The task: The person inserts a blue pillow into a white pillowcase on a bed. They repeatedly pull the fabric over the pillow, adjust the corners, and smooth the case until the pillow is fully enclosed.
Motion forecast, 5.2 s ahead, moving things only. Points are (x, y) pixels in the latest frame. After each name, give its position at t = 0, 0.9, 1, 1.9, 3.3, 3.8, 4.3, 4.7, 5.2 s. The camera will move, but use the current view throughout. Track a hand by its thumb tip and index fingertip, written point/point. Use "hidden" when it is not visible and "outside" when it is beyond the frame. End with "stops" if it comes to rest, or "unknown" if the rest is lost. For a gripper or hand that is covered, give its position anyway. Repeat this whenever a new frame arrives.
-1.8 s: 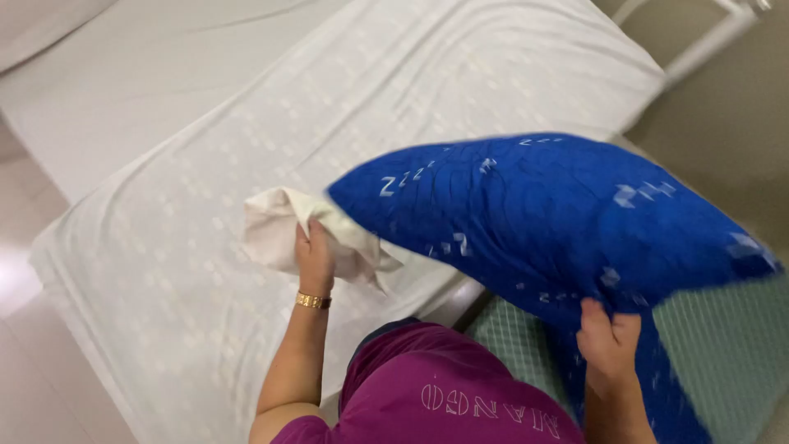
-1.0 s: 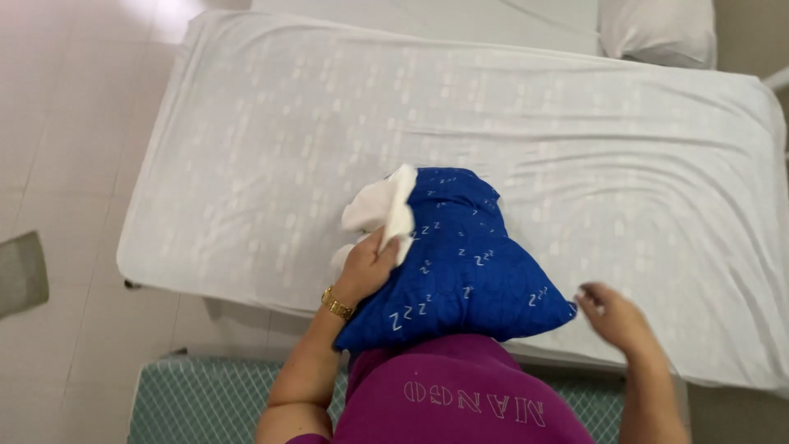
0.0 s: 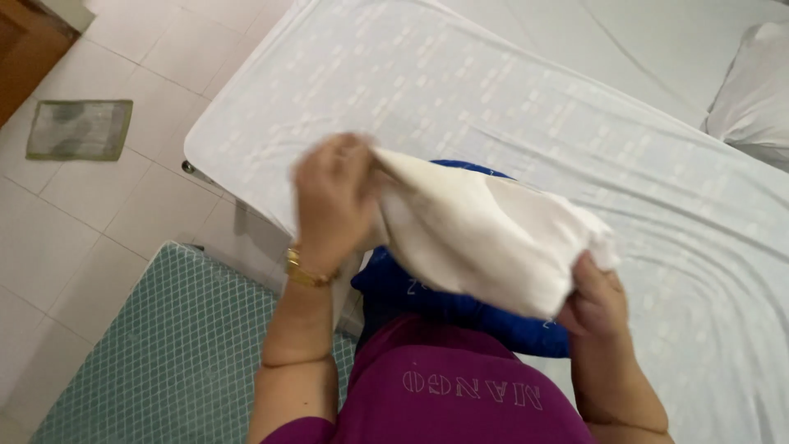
white pillowcase: (487, 234) (463, 247) (461, 249) (395, 207) (394, 95) (407, 126) (387, 171) (389, 159) (412, 134)
left hand: (388, 176)/(372, 140) (369, 233)/(381, 235) (353, 213)/(366, 211) (365, 225)/(359, 199) (313, 147)/(296, 141) (269, 208)/(268, 210) (299, 221)/(305, 217) (271, 196)/(279, 189) (422, 150)/(411, 163)
right hand: (556, 231)/(536, 218) (550, 252)/(536, 238) (539, 256)/(525, 241) (469, 187)/(456, 172) (483, 61)/(469, 58) (523, 145)/(504, 139) (561, 267)/(561, 251) (551, 342)/(554, 275) (438, 190)/(457, 120)

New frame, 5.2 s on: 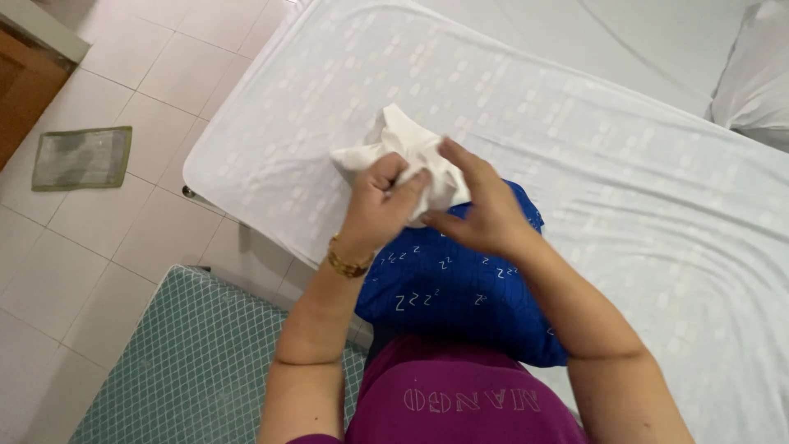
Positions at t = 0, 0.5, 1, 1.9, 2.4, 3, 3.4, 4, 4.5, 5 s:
white pillowcase: (404, 160) (381, 189) (376, 193) (394, 233) (361, 245) (391, 261) (388, 157) (414, 189) (416, 193) (460, 232)
left hand: (415, 176)/(405, 189) (324, 169)/(332, 175) (325, 195)/(328, 205) (415, 290)/(407, 258) (265, 184)/(280, 179) (330, 293)/(344, 277) (266, 220)/(259, 196) (352, 190)/(350, 185) (371, 311)/(383, 269) (376, 288)/(395, 238)
right hand: (435, 215)/(449, 143) (442, 141)/(439, 107) (409, 186)/(400, 174) (402, 354)/(392, 347) (441, 347)/(439, 343) (407, 187)/(399, 153) (508, 99)/(492, 67) (454, 126)/(454, 95) (532, 221)/(525, 207) (504, 240)/(495, 198)

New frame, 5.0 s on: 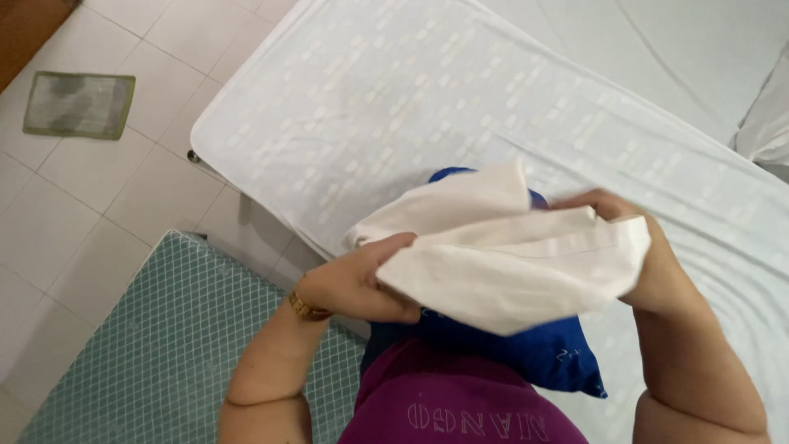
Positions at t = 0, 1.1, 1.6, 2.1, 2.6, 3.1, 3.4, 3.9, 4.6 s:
blue pillow with Z pattern: (499, 333) (499, 333) (499, 333) (463, 268) (488, 158) (458, 285) (545, 273) (480, 240) (392, 248)
white pillowcase: (505, 257) (475, 231) (444, 215) (328, 179) (371, 167) (350, 113) (441, 243) (389, 168) (390, 136)
left hand: (410, 305)/(434, 253) (416, 240)/(418, 197) (411, 250)/(404, 225) (275, 181)/(283, 178) (378, 169)/(392, 167) (354, 136)/(362, 147) (454, 279)/(463, 253) (416, 224)/(425, 201) (416, 165)/(427, 143)
right hand: (550, 270)/(545, 223) (551, 262)/(575, 184) (523, 156)/(527, 140) (512, 243)/(527, 251) (565, 140)/(566, 120) (548, 329)/(549, 299) (644, 254)/(632, 246) (602, 208)/(558, 187) (485, 225)/(522, 172)

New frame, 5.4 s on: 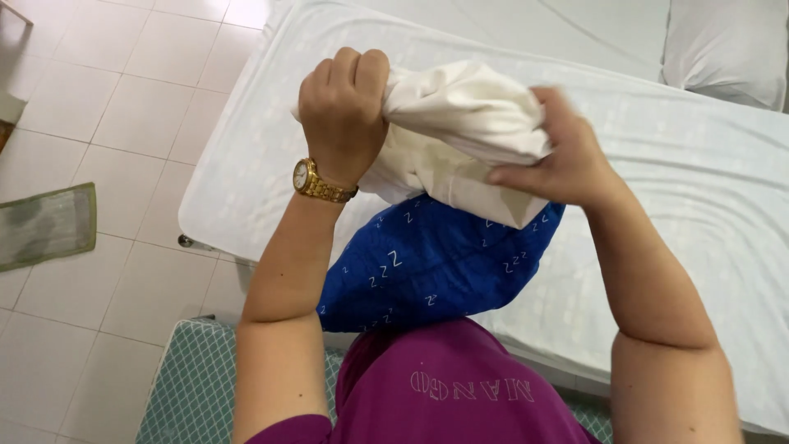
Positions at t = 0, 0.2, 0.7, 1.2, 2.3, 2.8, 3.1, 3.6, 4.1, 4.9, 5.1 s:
blue pillow with Z pattern: (438, 261) (438, 261) (438, 261) (438, 261) hidden (466, 263) (478, 242) (486, 245) (450, 276) (504, 279) (486, 282)
white pillowcase: (450, 136) (511, 129) (508, 208) (461, 213) (505, 227) (568, 206) (583, 196) (547, 165) (527, 207) (497, 206) (485, 203)
left hand: (371, 69)/(374, 71) (423, 81)/(425, 83) (419, 198)/(408, 185) (356, 276)/(346, 267) (391, 300)/(397, 288) (476, 234)/(472, 233) (511, 236)/(487, 225) (491, 248)/(471, 215) (450, 210)/(442, 198) (434, 263)/(427, 253) (413, 249)/(417, 246)
right hand: (512, 147)/(520, 109) (619, 81)/(633, 68) (610, 240)/(605, 221) (564, 248)/(549, 238) (625, 222)/(625, 218) (525, 261)/(537, 210) (545, 247)/(534, 216) (520, 217)/(515, 182) (472, 286)/(458, 255) (545, 228)/(555, 212) (555, 220)/(570, 218)

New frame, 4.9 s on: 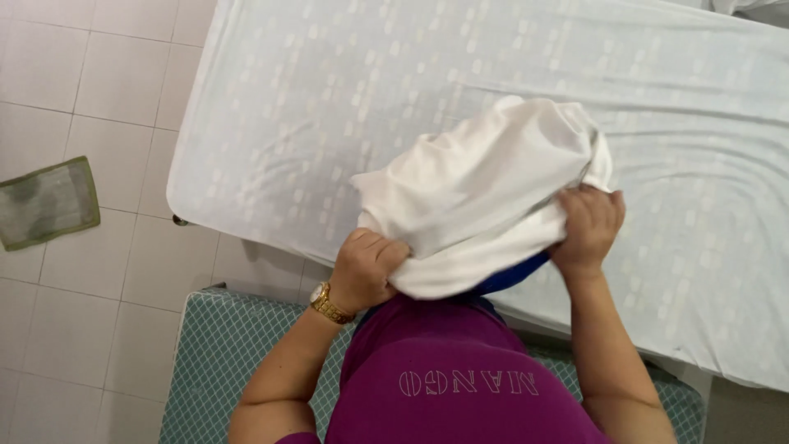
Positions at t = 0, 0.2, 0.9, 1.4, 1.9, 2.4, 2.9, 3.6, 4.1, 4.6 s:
blue pillow with Z pattern: (493, 277) (476, 274) (451, 264) (442, 256) (601, 218) (509, 235) (509, 235) (528, 241) (523, 232) (514, 229)
white pillowcase: (487, 195) (476, 187) (434, 171) (450, 168) (506, 142) (419, 207) (366, 241) (381, 225) (385, 232) (379, 211)
left hand: (414, 266)/(406, 257) (394, 248)/(397, 245) (386, 260)/(387, 249) (370, 235)/(364, 212) (432, 241)/(418, 207) (408, 288)/(380, 248) (340, 273)/(334, 278) (469, 223)/(466, 223) (430, 317)/(414, 302) (404, 273)/(393, 270)
right hand: (543, 211)/(554, 196) (557, 198)/(574, 196) (490, 186)/(504, 170) (524, 186)/(537, 164) (454, 254)/(470, 233) (463, 219)/(477, 212) (394, 258)/(386, 236) (473, 277)/(469, 245) (497, 291)/(495, 249) (524, 235)/(518, 226)

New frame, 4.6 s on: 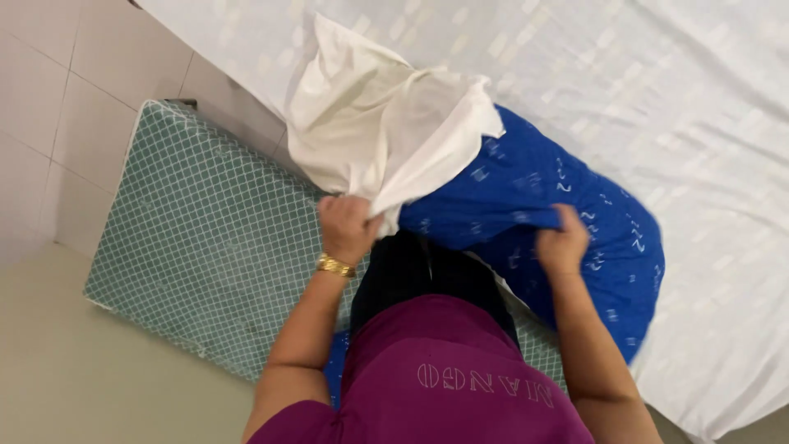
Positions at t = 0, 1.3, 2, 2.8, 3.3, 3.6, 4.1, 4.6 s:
blue pillow with Z pattern: (536, 216) (458, 239) (507, 301) (494, 279) (475, 320) (472, 303) (486, 318) (442, 220)
white pillowcase: (385, 123) (335, 121) (397, 176) (491, 254) (496, 294) (493, 288) (509, 324) (374, 114)
left hand: (384, 214)/(372, 207) (434, 238)/(436, 222) (402, 290)/(408, 277) (446, 285)/(449, 281) (462, 310)/(444, 301) (433, 278)/(430, 282) (438, 337)/(431, 336) (436, 234)/(419, 215)
right hand: (542, 221)/(541, 208) (460, 148)/(461, 142) (547, 165)/(527, 120) (529, 277)/(518, 259) (530, 300)/(526, 284) (534, 314)/(532, 293) (551, 322)/(548, 312) (510, 270)/(517, 239)

